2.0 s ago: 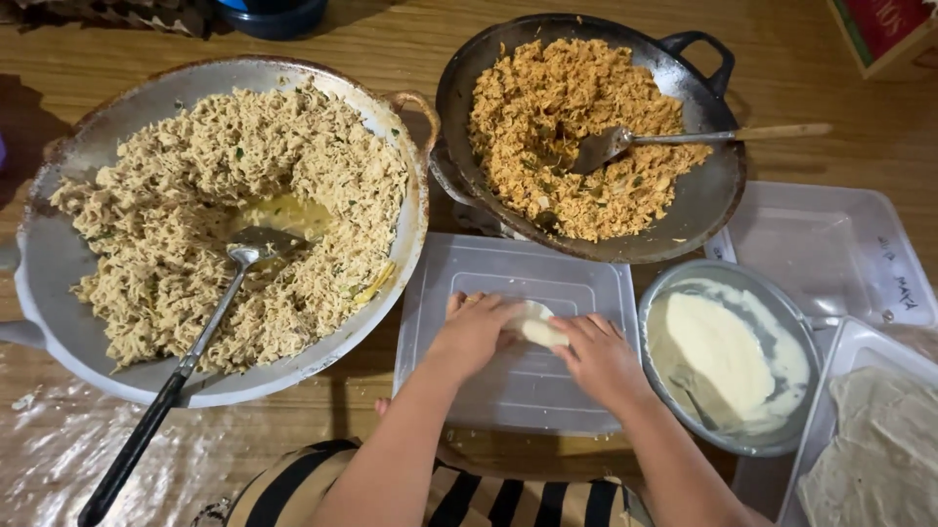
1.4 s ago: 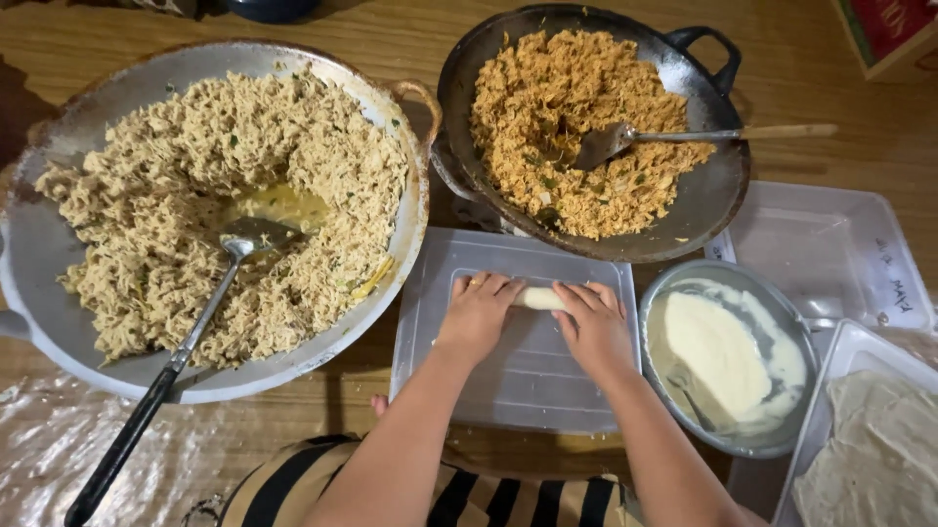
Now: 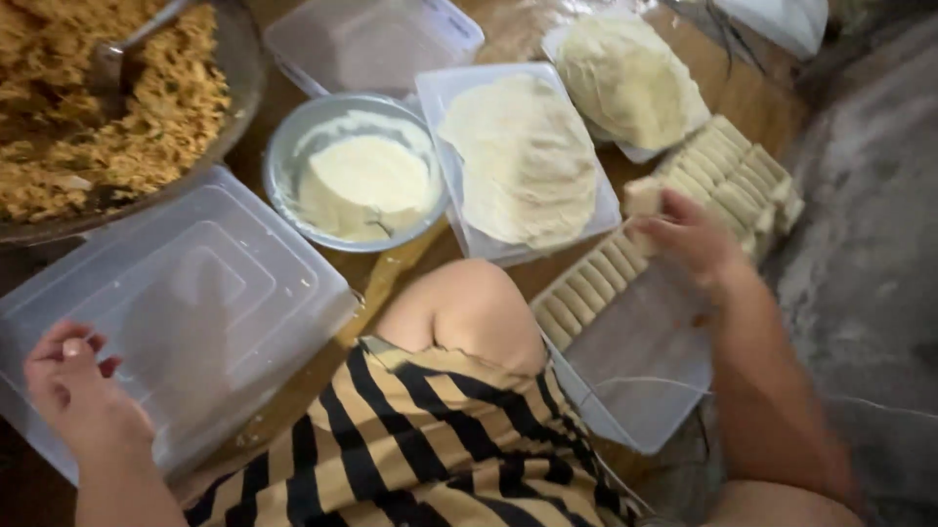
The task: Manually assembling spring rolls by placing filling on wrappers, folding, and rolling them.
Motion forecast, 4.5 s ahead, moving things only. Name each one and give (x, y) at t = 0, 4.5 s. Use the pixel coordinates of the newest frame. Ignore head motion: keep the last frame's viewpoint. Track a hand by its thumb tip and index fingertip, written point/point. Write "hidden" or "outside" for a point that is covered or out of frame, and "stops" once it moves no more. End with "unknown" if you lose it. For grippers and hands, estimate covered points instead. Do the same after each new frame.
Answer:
left hand: (78, 345)/(78, 345) (142, 424)/(122, 405)

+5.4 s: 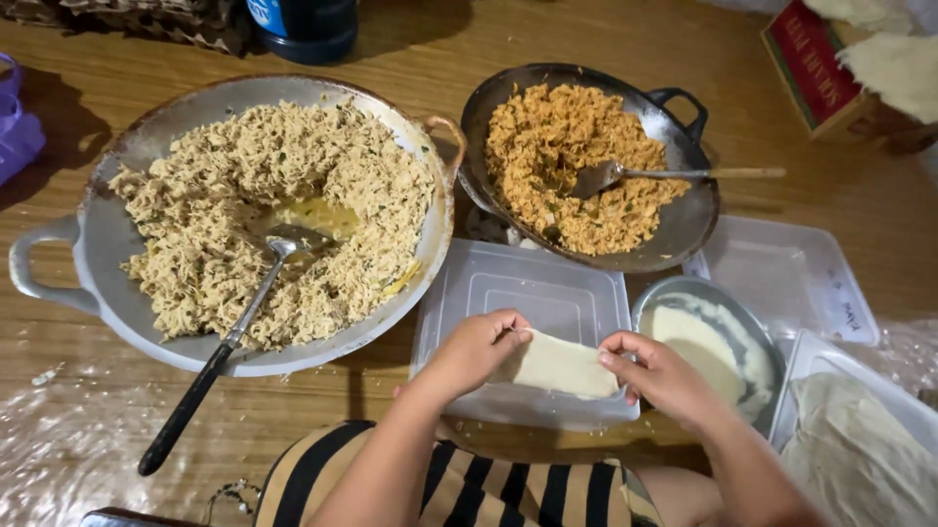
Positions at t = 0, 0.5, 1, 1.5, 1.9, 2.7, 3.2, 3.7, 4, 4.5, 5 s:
thin spring roll wrapper: (561, 366) (584, 315) (547, 340) (536, 341) (531, 340) stops
small torn wrapper scrap: (462, 343) (462, 343) (462, 343) (462, 343) (462, 343) (462, 343) (462, 343) (462, 343) (462, 343) (462, 343) (532, 320)
left hand: (523, 335)/(528, 341) (548, 313)/(549, 313) (528, 402)/(520, 392) (549, 415)/(548, 385) (553, 402)/(547, 358) (556, 418)/(548, 358) (557, 418)/(544, 354) (556, 421)/(539, 364) (556, 420)/(540, 364) (558, 430)/(541, 371) (560, 428)/(545, 360)
right hand: (607, 356)/(601, 357) (622, 324)/(619, 323) (598, 368)/(595, 370) (566, 340)/(564, 338) (560, 336)/(555, 330) (567, 338)/(552, 328) (573, 344)/(552, 328) (554, 343)/(550, 333) (555, 344)/(553, 337) (494, 342)/(486, 339) (528, 324)/(524, 321)

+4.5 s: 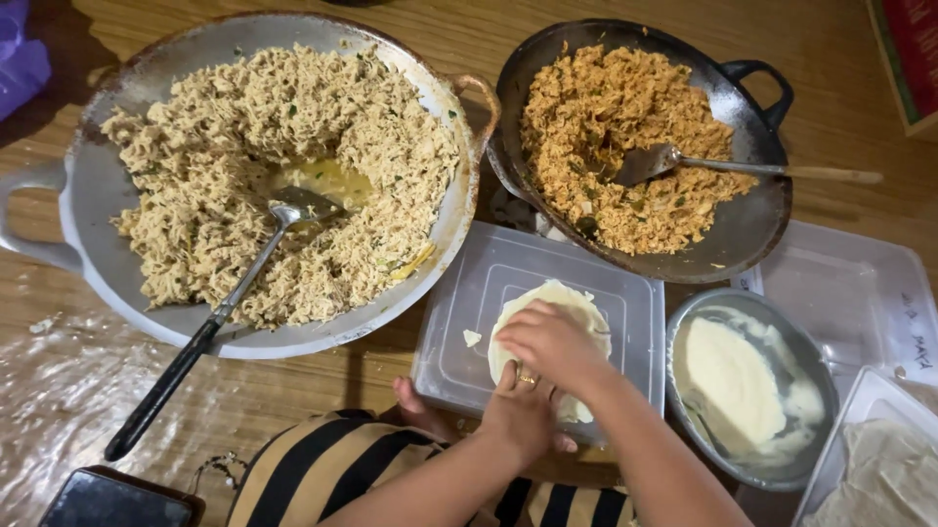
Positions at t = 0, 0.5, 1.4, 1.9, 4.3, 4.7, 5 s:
pinch of pale shredded filling: hidden hidden hidden hidden (407, 225) (396, 232) (539, 281)
small torn wrapper scrap: (471, 338) (555, 321) hidden hidden hidden hidden hidden
right hand: (509, 344)/(500, 339) (550, 328)/(547, 323) (592, 366)/(570, 352) (588, 367)/(568, 350) (403, 240)/(408, 223) (398, 237)/(398, 224) (540, 288)/(536, 269)

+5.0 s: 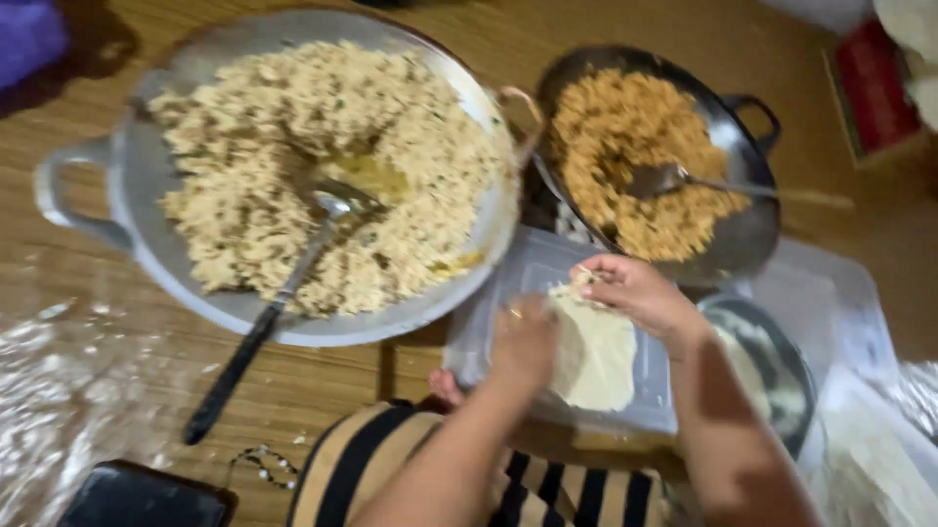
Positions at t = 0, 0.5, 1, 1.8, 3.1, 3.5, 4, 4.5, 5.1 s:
small metal spoon: (698, 427) (698, 427) (698, 427) (698, 427) (700, 406) (684, 403) (701, 379) (695, 380) hidden
pinch of pale shredded filling: (585, 285) (593, 371) (590, 367) stops
left hand: (547, 326)/(551, 319) (581, 393)/(582, 354) (579, 373)/(579, 361) (566, 373)/(561, 356) (567, 357)/(560, 341) (568, 356)/(560, 343) (557, 357)/(552, 341) (553, 346)/(554, 342) (565, 358)/(571, 359)
right hand: (583, 292)/(577, 275) (600, 392)/(599, 359) (617, 376)/(611, 364) (746, 417)/(742, 421) (731, 430)/(715, 419) (704, 417)/(691, 415) (734, 428)/(721, 412) (727, 434)/(722, 414) (662, 372)/(644, 359)

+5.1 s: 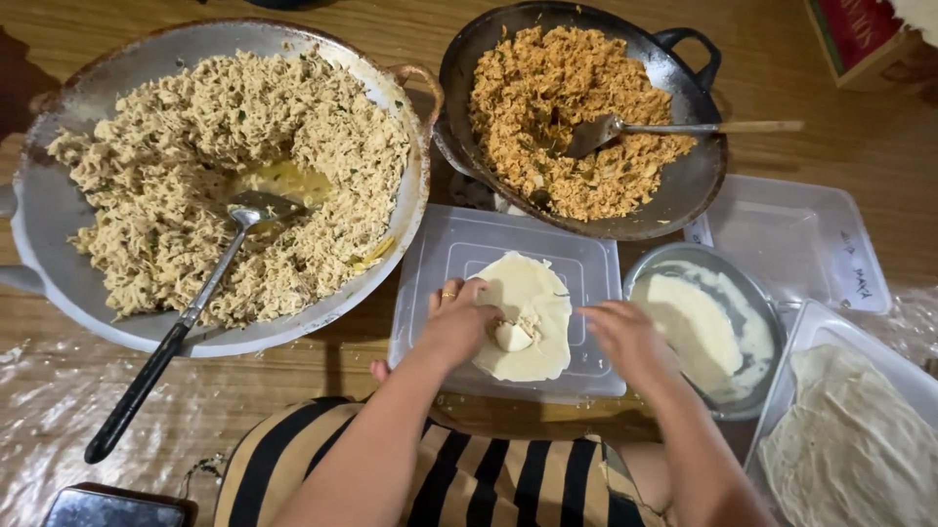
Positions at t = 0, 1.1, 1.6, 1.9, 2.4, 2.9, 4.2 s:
thin spring roll wrapper: (520, 316) (520, 316) (521, 316) (518, 315) (521, 306) (519, 302) (540, 304)
left hand: (492, 322)/(502, 322) (485, 357)/(482, 334) (491, 363)/(487, 360) (487, 364)/(487, 359) (487, 318)/(488, 312) (489, 322)/(489, 323) (538, 366)/(535, 319)
right hand: (594, 321)/(578, 310) (490, 264)/(485, 254) (551, 379)/(550, 375) (551, 370)/(553, 371) (549, 320)/(551, 319) (512, 350)/(509, 326) (581, 361)/(578, 351)

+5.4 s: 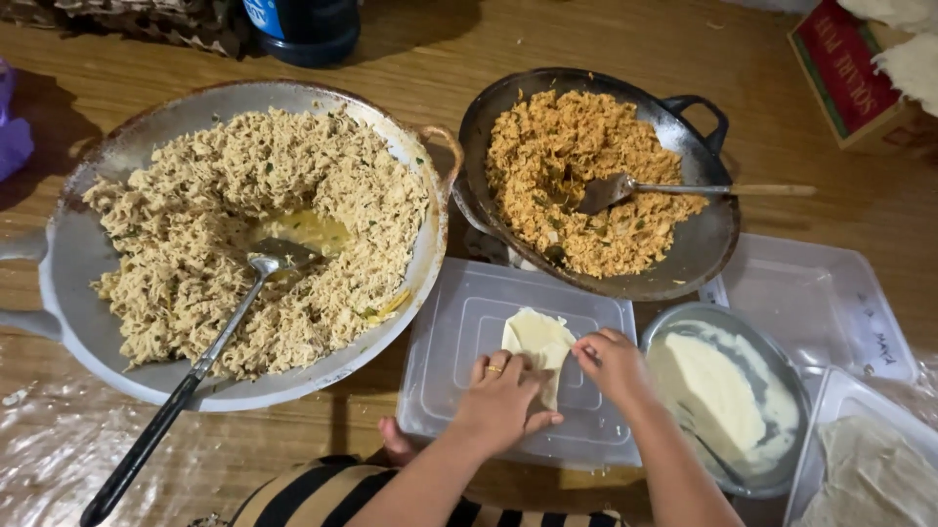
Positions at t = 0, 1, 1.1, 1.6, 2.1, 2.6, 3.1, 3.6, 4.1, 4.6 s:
left hand: (561, 414)/(545, 374) (559, 412)/(542, 366) (557, 409)/(543, 365) (556, 409)/(532, 365) (502, 381)/(509, 375) (513, 396)/(512, 384) (545, 433)/(542, 393) (525, 412)/(518, 376) (548, 427)/(543, 373) (529, 419)/(519, 368)
right hand: (579, 355)/(578, 352) (558, 339)/(557, 325) (559, 335)/(559, 329) (564, 347)/(559, 339) (565, 356)/(562, 353) (533, 404)/(534, 383) (556, 356)/(566, 356) (546, 373)/(543, 369) (577, 350)/(572, 336) (565, 355)/(555, 338)

